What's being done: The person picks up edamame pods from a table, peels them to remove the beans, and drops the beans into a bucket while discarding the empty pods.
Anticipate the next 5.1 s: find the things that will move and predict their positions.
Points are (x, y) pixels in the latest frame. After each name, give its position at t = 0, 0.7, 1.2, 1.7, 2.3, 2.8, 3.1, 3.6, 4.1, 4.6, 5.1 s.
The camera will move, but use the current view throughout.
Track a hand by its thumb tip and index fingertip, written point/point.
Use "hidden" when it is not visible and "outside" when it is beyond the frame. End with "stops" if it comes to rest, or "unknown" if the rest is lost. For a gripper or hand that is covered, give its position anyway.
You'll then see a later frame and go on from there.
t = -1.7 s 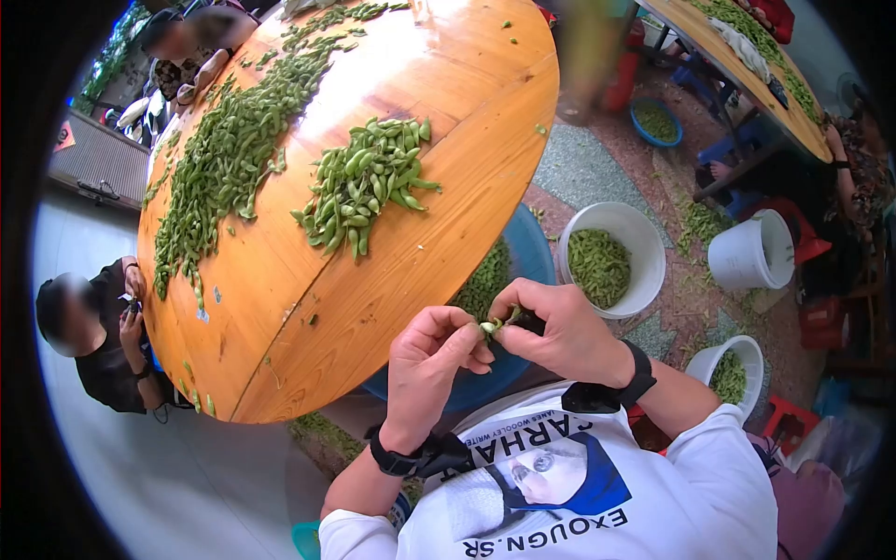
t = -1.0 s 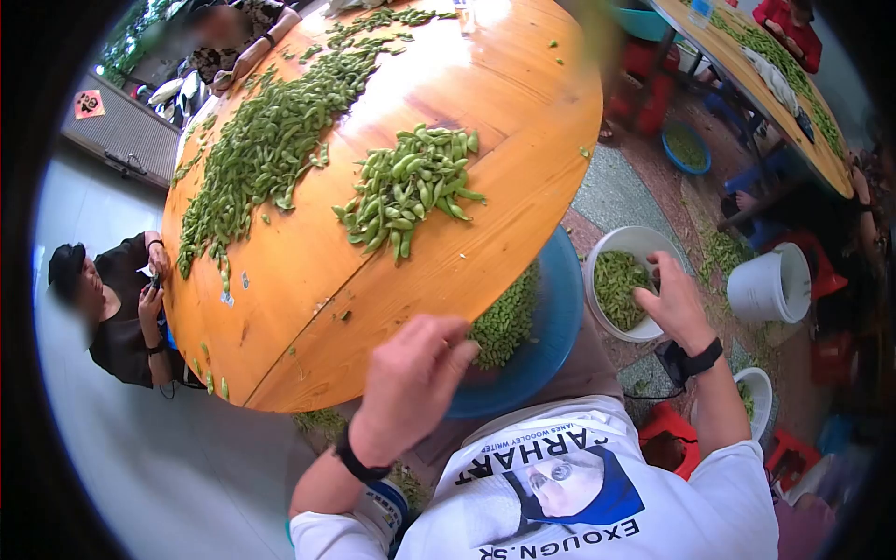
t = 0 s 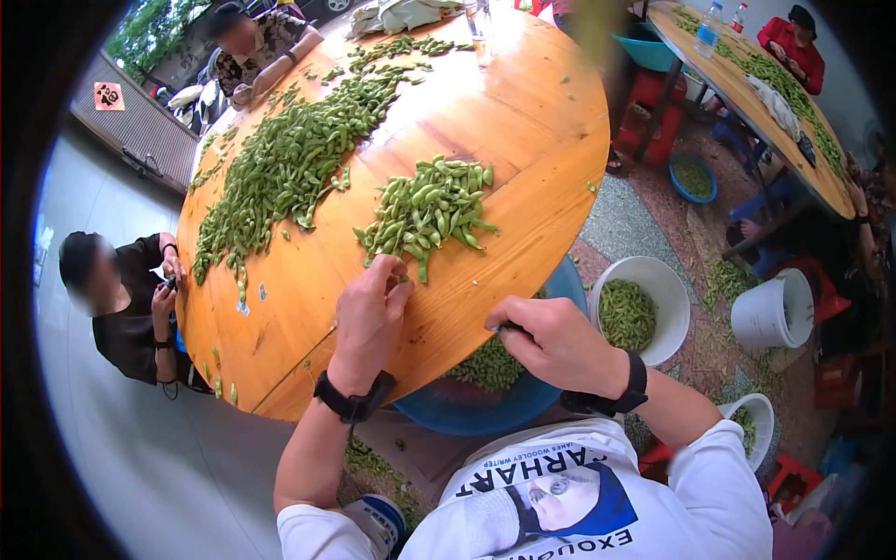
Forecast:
small black peeling tool: (514, 330) (505, 323) (510, 320) (513, 329) (509, 329) (513, 328) (515, 327) (519, 326) (523, 330) (522, 335) (604, 309)
green edamame pod: (402, 277) (467, 320) (463, 323) (479, 320) (486, 325) (485, 329) (490, 327) (484, 330) (483, 333) (486, 336) (578, 309)
left hand: (408, 285)/(401, 275) (456, 324)/(462, 313) (461, 322)/(462, 307) (465, 332)/(462, 315) (476, 342)/(470, 330) (469, 337)/(470, 328) (483, 339)/(476, 327) (465, 326)/(478, 330) (461, 322)/(475, 335) (474, 328)/(487, 334) (493, 374)/(493, 362)
right hand: (511, 331)/(498, 323) (491, 323)/(481, 312) (497, 321)/(489, 303) (500, 326)/(493, 300) (499, 328)/(494, 313) (497, 330)/(489, 330) (501, 330)/(493, 331) (501, 331)/(496, 332) (495, 337)/(493, 322) (498, 340)/(501, 327) (590, 309)/(588, 300)

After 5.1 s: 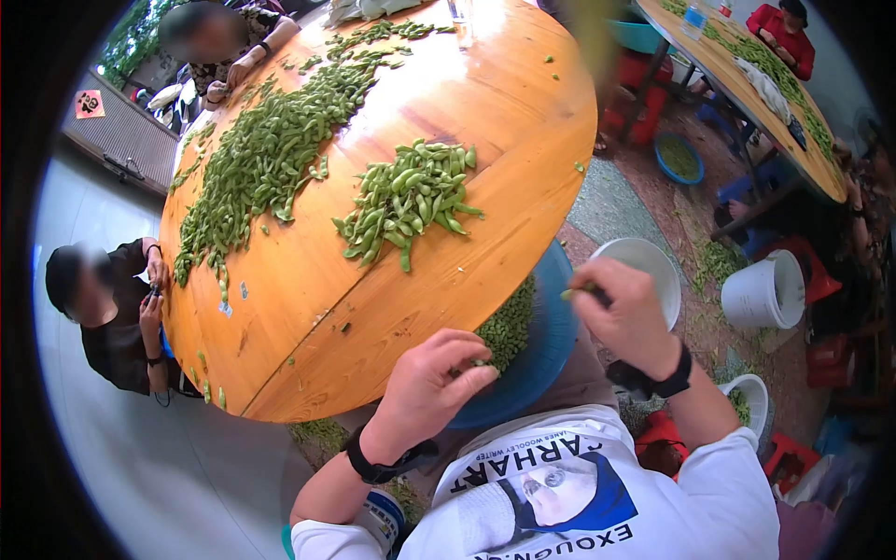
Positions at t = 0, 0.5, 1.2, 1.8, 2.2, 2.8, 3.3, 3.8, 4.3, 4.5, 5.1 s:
small black peeling tool: (598, 294) (563, 302) (509, 314) (511, 320) (513, 324) (509, 326) (521, 323) (531, 317) (535, 320) (533, 324) (534, 354)
green edamame pod: hidden hidden (473, 315) (477, 331) (478, 338) (479, 347) (487, 350) (504, 344) stops
left hand: (483, 366)/(482, 353) (408, 255)/(390, 255) (469, 328)/(463, 321) (467, 337)/(460, 332) (484, 343)/(469, 330) (466, 339)/(472, 337) (469, 328)/(481, 333) (479, 326)/(494, 328) (498, 344)/(488, 332) (509, 353)/(494, 345) (499, 351)/(490, 346)
right hand: (582, 294)/(580, 285) (627, 290)/(622, 279) (492, 317)/(481, 297) (492, 325)/(487, 313) (495, 332)/(490, 325) (496, 338)/(492, 343) (492, 338)/(489, 325) (502, 331)/(499, 319) (510, 330)/(514, 320) (508, 332)/(514, 323) (503, 327)/(502, 326)

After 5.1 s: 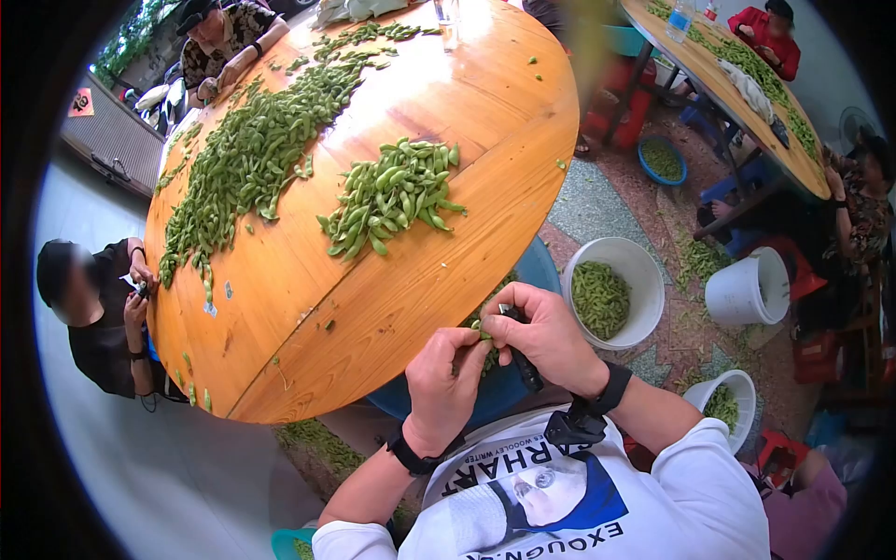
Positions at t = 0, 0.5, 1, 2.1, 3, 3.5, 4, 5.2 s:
small black peeling tool: (519, 347) (515, 355) (509, 354) (520, 347) (530, 348) (533, 340) (642, 287) (455, 290)
green edamame pod: (484, 335) (477, 348) (472, 341) (480, 339) (491, 368) (499, 362) hidden hidden
left hand: (484, 345)/(475, 340) (484, 362)/(463, 351) (463, 349)/(463, 346) (472, 350)/(481, 339) (477, 364)/(480, 349) (456, 357)/(462, 346) (469, 378)/(474, 365) (403, 299)/(406, 297)
right hand: (488, 320)/(486, 319) (477, 335)/(479, 336) (475, 330)/(480, 329) (488, 351)/(491, 344) (501, 361)/(497, 352) (503, 353)/(501, 343) (633, 287)/(631, 273) (441, 299)/(430, 294)

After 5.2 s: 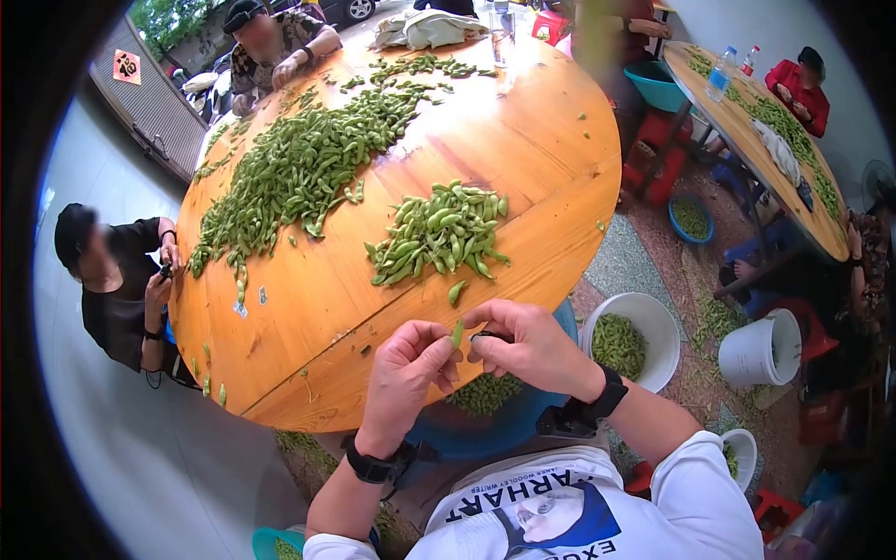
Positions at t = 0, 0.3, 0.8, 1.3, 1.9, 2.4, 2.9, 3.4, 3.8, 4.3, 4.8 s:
small black peeling tool: (494, 336) (495, 342) (500, 347) (506, 347) (505, 353) (507, 354) (512, 345) (512, 342) (509, 341) (505, 342) (502, 349)
green edamame pod: (458, 335) (464, 342) (471, 344) (479, 352) (480, 357) (479, 365) (471, 352) stops
left hand: (446, 338)/(448, 336) (458, 353)/(454, 348) (464, 359)/(458, 353) (467, 367)/(457, 352) (471, 370)/(465, 362) (470, 373)/(463, 365) (466, 357)/(462, 346) (455, 345)/(461, 335) (470, 357)/(463, 343) (460, 336)/(471, 334) (470, 350)/(473, 338)
right hand: (481, 343)/(470, 336) (479, 348)/(473, 335) (484, 350)/(478, 333) (487, 358)/(480, 352) (494, 358)/(484, 343) (492, 369)/(481, 362) (486, 351)/(483, 349) (484, 347)/(482, 342) (487, 347)/(482, 343) (488, 339)/(484, 332) (488, 347)/(487, 339)

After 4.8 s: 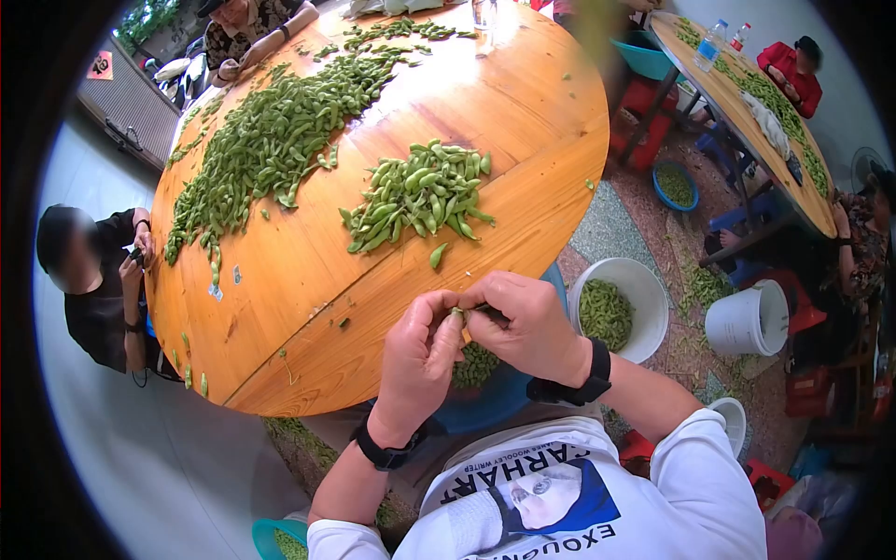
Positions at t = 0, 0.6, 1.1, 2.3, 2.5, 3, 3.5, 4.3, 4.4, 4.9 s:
small black peeling tool: (491, 315) (614, 297) (601, 292) (510, 311) (507, 306) (503, 309) (518, 312) (661, 301) (657, 297) (621, 281)
green edamame pod: (438, 255) (438, 255) (438, 264) (482, 319) (480, 319) (470, 311) (484, 316) hidden hidden hidden
left hand: (457, 317)/(459, 304) (472, 350)/(462, 336) (435, 264)/(429, 245) (468, 326)/(465, 312) (471, 332)/(469, 319) (455, 302)/(464, 306) (466, 324)/(466, 311) (376, 392)/(331, 335) (349, 404)/(299, 362) (453, 305)/(450, 261)
right hand: (476, 313)/(475, 304) (606, 297)/(603, 290) (594, 291)/(584, 282) (494, 320)/(483, 309) (488, 324)/(477, 319) (490, 310)/(482, 302) (509, 311)/(507, 305) (665, 309)/(661, 302) (662, 302)/(657, 295) (627, 284)/(616, 278)

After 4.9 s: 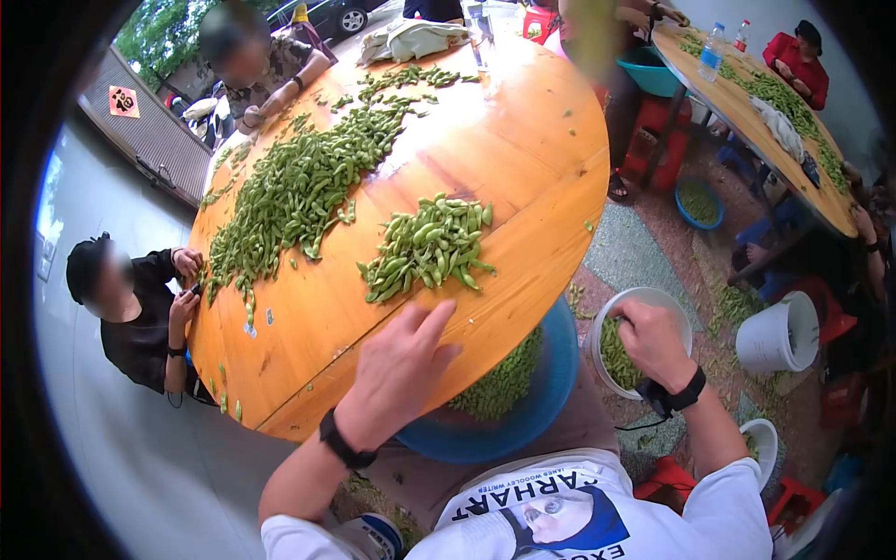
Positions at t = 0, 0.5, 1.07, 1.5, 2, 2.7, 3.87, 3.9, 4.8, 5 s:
small black peeling tool: (622, 319) (584, 333) (496, 350) (491, 355) (492, 363) (500, 359) (504, 357) (504, 357) (611, 329) (635, 327)
green edamame pod: hidden hidden (462, 350) (466, 354) (463, 374) (469, 371) (479, 385) (479, 385) (590, 325) hidden
left hand: (450, 352)/(446, 313) (419, 282)/(412, 281) (451, 362)/(454, 354) (462, 367)/(459, 356) (455, 378)/(468, 377) (465, 376)/(467, 377) (467, 373)/(479, 364) (468, 373)/(480, 364) (471, 416)/(480, 401) (471, 400)/(473, 384)
right hand: (627, 322)/(618, 316) (579, 332)/(569, 325) (486, 350)/(478, 334) (481, 356)/(476, 346) (478, 372)/(467, 363) (482, 366)/(475, 363) (481, 368)/(480, 363) (482, 367)/(481, 362) (600, 334)/(597, 327) (631, 330)/(634, 319)

